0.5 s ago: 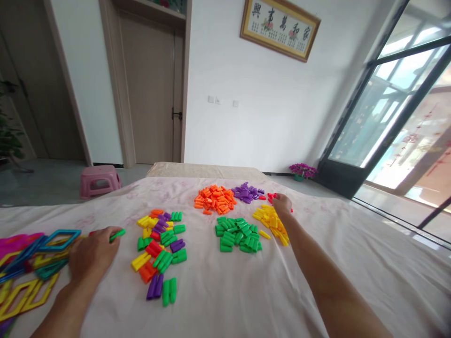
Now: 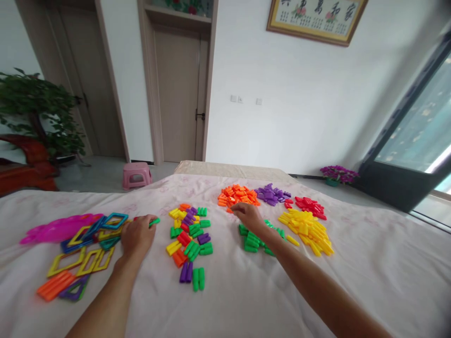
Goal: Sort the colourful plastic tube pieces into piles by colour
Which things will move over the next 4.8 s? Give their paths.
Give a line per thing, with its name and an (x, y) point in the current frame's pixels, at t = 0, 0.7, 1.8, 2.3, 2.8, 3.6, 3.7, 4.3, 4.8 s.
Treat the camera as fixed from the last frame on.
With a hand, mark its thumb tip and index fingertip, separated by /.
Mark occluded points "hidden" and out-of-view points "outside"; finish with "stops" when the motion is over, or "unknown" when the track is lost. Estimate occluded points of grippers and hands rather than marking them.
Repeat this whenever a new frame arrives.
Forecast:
green tube block: (204, 223) (204, 223) (204, 223) (204, 223) (204, 223) (207, 222) (217, 218) (241, 224) hidden
right hand: (236, 212)/(231, 209) (179, 241)/(181, 231) unknown

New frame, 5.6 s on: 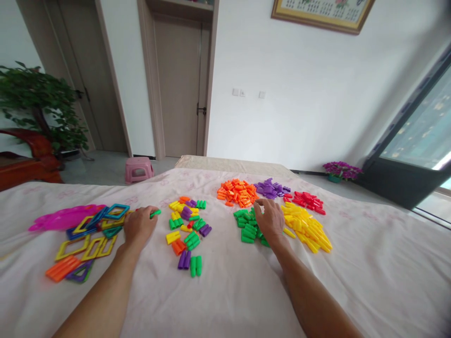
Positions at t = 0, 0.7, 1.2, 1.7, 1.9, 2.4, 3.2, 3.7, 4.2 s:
green tube block: (192, 241) (194, 243) (242, 204) hidden hidden hidden hidden hidden hidden
green tube block: (196, 266) (196, 266) (196, 266) (196, 266) (196, 265) (229, 221) hidden hidden hidden
green tube block: (199, 224) (199, 224) (199, 224) (199, 224) (199, 224) (199, 224) (200, 224) (199, 226) (242, 209)
right hand: (256, 203)/(255, 203) (194, 249)/(188, 237) (242, 207)/(240, 201) (222, 225)/(222, 229) (190, 280)/(192, 254) (225, 227)/(226, 217) (203, 229)/(199, 219) (205, 229)/(202, 224) (244, 206)/(240, 208)

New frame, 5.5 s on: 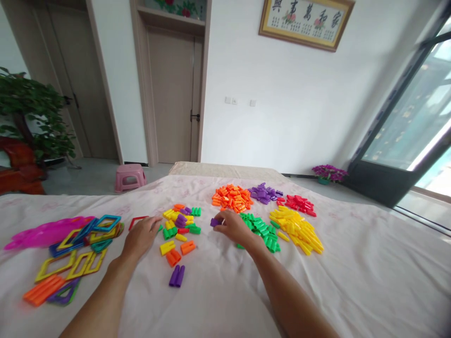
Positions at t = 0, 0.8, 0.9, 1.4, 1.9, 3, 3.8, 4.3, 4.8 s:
green tube block: (195, 229) (195, 229) (195, 229) (195, 229) (195, 229) (195, 229) (213, 220) hidden hidden
pile of yellow tubes: (297, 229) (297, 229) (297, 229) (311, 230) (311, 231) (303, 230) stops
right hand: (217, 228)/(216, 223) (274, 220)/(271, 220) (277, 219)/(274, 219) (280, 233)/(277, 226) (282, 231)/(276, 226) (259, 222)/(254, 218) (217, 222)/(216, 221) (247, 215)/(243, 211) (195, 227)/(195, 224)

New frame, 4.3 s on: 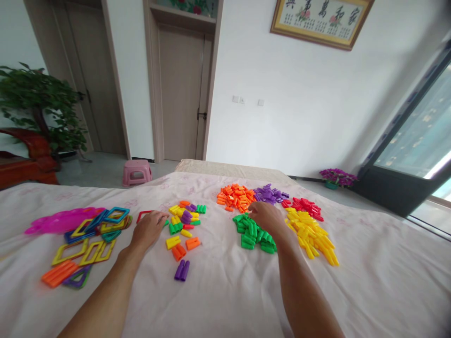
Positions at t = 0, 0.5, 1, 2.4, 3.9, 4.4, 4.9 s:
green tube piece: (195, 223) (195, 223) (221, 216) hidden hidden hidden hidden
green tube block: (202, 208) (202, 208) (202, 208) (231, 221) hidden hidden hidden
purple tube block: (186, 217) (186, 217) (186, 217) (186, 217) (196, 223) (208, 213) (264, 200)
left hand: (165, 217)/(168, 218) (165, 217)/(168, 218) (166, 217)/(169, 218) (165, 216)/(169, 217) (186, 220)/(186, 219) (169, 210)/(172, 209) (165, 215)/(168, 216)
right hand: (253, 215)/(249, 211) (200, 225)/(200, 221) (227, 219)/(227, 218) (234, 221)/(229, 214) (199, 221)/(198, 221) (213, 213)/(211, 212) (261, 202)/(261, 204)

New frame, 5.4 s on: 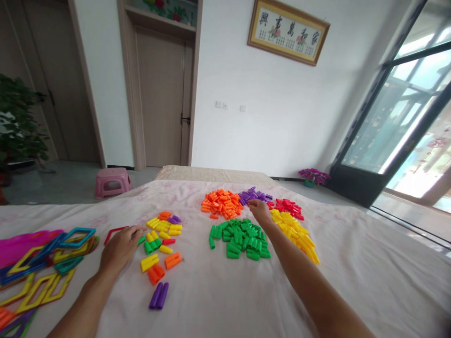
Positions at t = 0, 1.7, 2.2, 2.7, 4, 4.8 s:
purple tube block: (175, 220) (175, 220) (175, 220) (175, 220) (168, 221) (255, 199)

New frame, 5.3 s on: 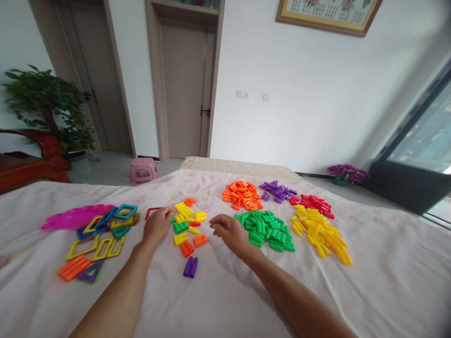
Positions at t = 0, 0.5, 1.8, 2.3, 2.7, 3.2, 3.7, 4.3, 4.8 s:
red tube piece: (195, 224) (195, 224) (195, 224) (195, 224) (195, 224) (195, 224) (195, 224) (195, 224) (211, 210)
right hand: (215, 227)/(209, 224) (200, 246)/(200, 238) (251, 208)/(259, 205) (246, 197)/(249, 195) (258, 197)/(256, 198) (238, 208)/(232, 207) (231, 211)/(222, 208) (201, 226)/(197, 223) (215, 212)/(214, 211)

